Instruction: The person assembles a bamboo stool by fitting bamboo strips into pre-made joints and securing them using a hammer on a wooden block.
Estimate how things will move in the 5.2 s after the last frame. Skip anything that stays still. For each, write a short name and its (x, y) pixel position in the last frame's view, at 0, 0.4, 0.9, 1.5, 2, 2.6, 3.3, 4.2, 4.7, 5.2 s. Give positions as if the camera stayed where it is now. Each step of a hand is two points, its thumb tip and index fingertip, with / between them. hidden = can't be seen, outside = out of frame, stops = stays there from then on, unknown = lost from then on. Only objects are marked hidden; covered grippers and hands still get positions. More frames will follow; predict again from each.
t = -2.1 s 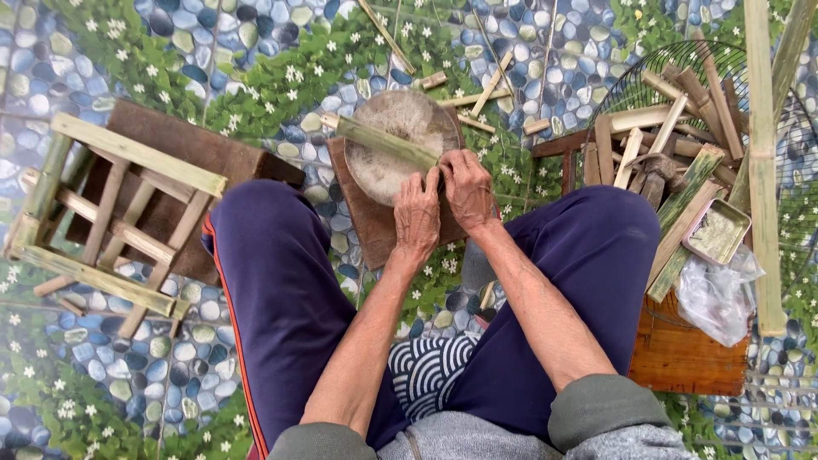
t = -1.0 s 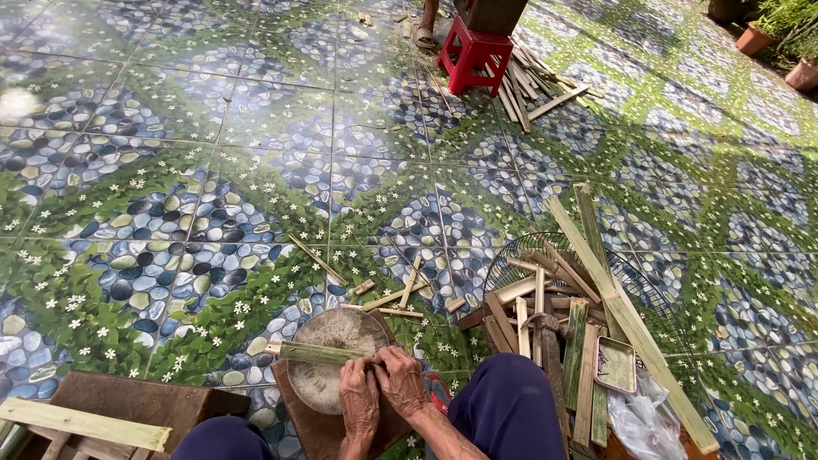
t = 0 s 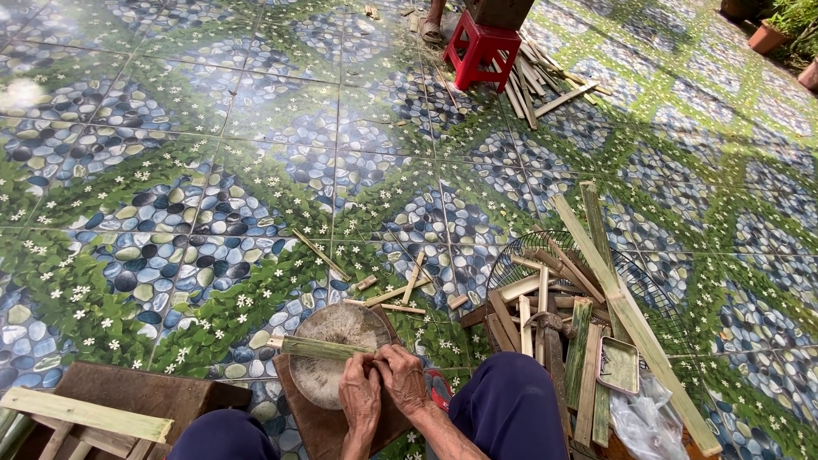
short green bamboo piece with pale tenon: (325, 349) (321, 347) (320, 345) (323, 346) (325, 351) (324, 357) (322, 354) (319, 355) (294, 379) (299, 360)
long dark green bamboo strip: hidden hidden hidden (374, 363) (378, 382) (377, 423) (376, 419) (371, 419) (393, 370) (346, 359)
left hand: (371, 368)/(374, 361) (368, 365)/(372, 360) (366, 358)/(369, 356) (379, 367)/(370, 361) (380, 366)/(370, 359) (364, 361)/(361, 352) (370, 363)/(361, 351) (360, 356)/(367, 346) (353, 344)/(350, 332) (351, 334)/(353, 337)
right hand: (378, 360)/(379, 363) (378, 358)/(378, 363) (373, 358)/(374, 358) (381, 344)/(386, 343) outside/(366, 446) (367, 452)/(372, 450) (369, 455)/(374, 450) (359, 451)/(363, 450) (382, 388)/(383, 383) (346, 372)/(343, 364)

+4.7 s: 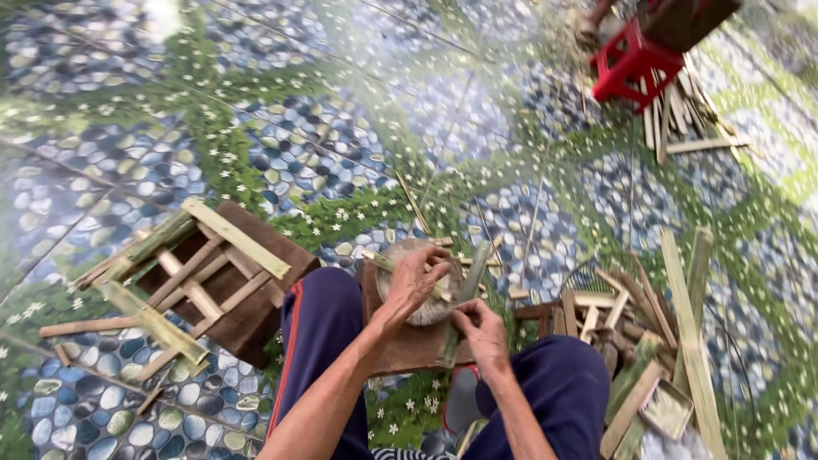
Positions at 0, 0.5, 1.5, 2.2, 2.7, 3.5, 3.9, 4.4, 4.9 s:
long dark green bamboo strip: (467, 302) (435, 274) (426, 266) stops
left hand: (451, 260)/(450, 252) (445, 257)/(443, 262) (431, 249)/(433, 256) stops
right hand: (452, 311)/(454, 309) (435, 281)/(433, 276) (426, 264)/(420, 263) stops

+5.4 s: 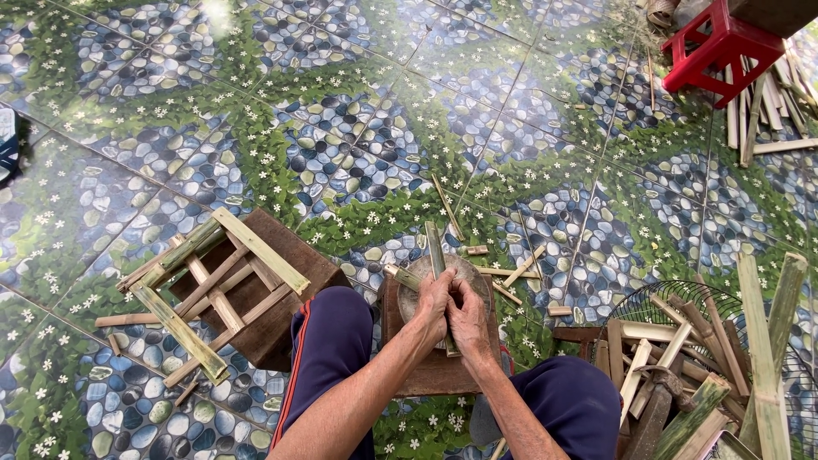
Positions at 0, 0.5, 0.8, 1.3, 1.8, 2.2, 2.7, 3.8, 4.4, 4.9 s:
long dark green bamboo strip: (442, 289) (443, 287) (443, 288) (441, 288) (442, 285) (444, 285) (446, 284) (463, 245) (469, 336) (451, 356)
left hand: (453, 268)/(451, 276) (453, 267)/(452, 275) (451, 269)/(451, 277) (457, 269)/(455, 276) (456, 270)/(455, 276) (454, 268)/(452, 275) (456, 267)/(454, 274) (465, 249)/(472, 253) (477, 333)/(476, 335) (458, 346)/(460, 357)
right hand: (440, 293)/(438, 294) (439, 291)/(436, 294) (440, 293)/(437, 295) (438, 292)/(440, 293) (439, 289)/(441, 289) (442, 290)/(443, 289) (442, 285)/(443, 285) (488, 255)/(490, 261) (564, 251)/(565, 254) (546, 258)/(546, 257)

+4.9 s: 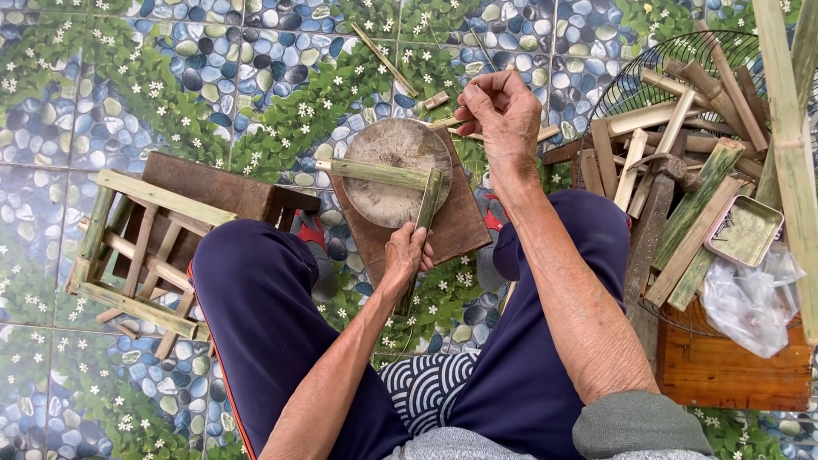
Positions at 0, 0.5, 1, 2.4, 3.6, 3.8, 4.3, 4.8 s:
right hand: (469, 89)/(471, 87) (447, 108)/(452, 100) (427, 153)/(422, 148) (445, 165)/(446, 160) (437, 181)/(436, 176) stops

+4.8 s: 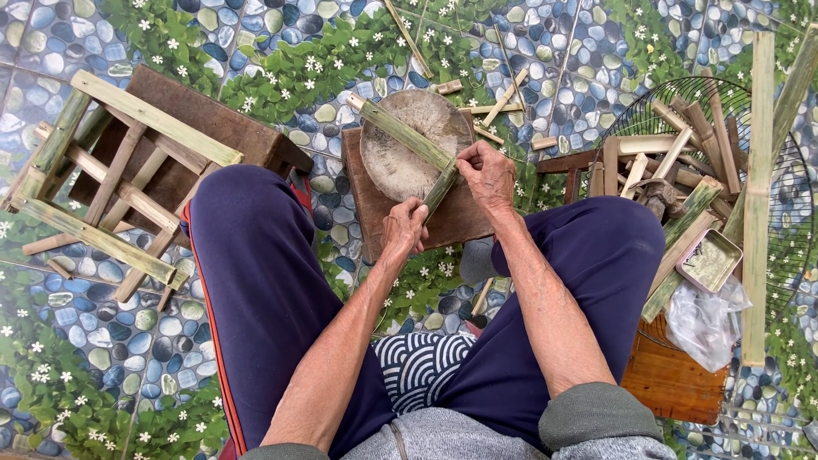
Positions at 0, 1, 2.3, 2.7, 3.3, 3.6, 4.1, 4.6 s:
long dark green bamboo strip: (424, 211) (421, 213) (414, 224) (439, 193) hidden hidden hidden hidden

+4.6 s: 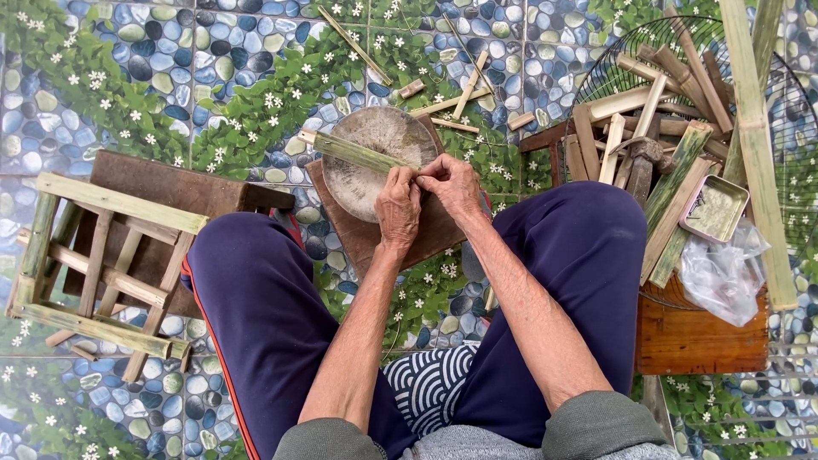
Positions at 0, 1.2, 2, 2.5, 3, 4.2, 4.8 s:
long dark green bamboo strip: hidden (415, 207) (412, 212) (401, 230) (400, 227) (410, 212) (414, 204)
left hand: (417, 182)/(419, 181) (418, 177)/(417, 178) (418, 173)/(415, 174) (411, 172)/(408, 171) (399, 168)/(397, 168) (415, 172)/(412, 172) (416, 171)/(414, 173)

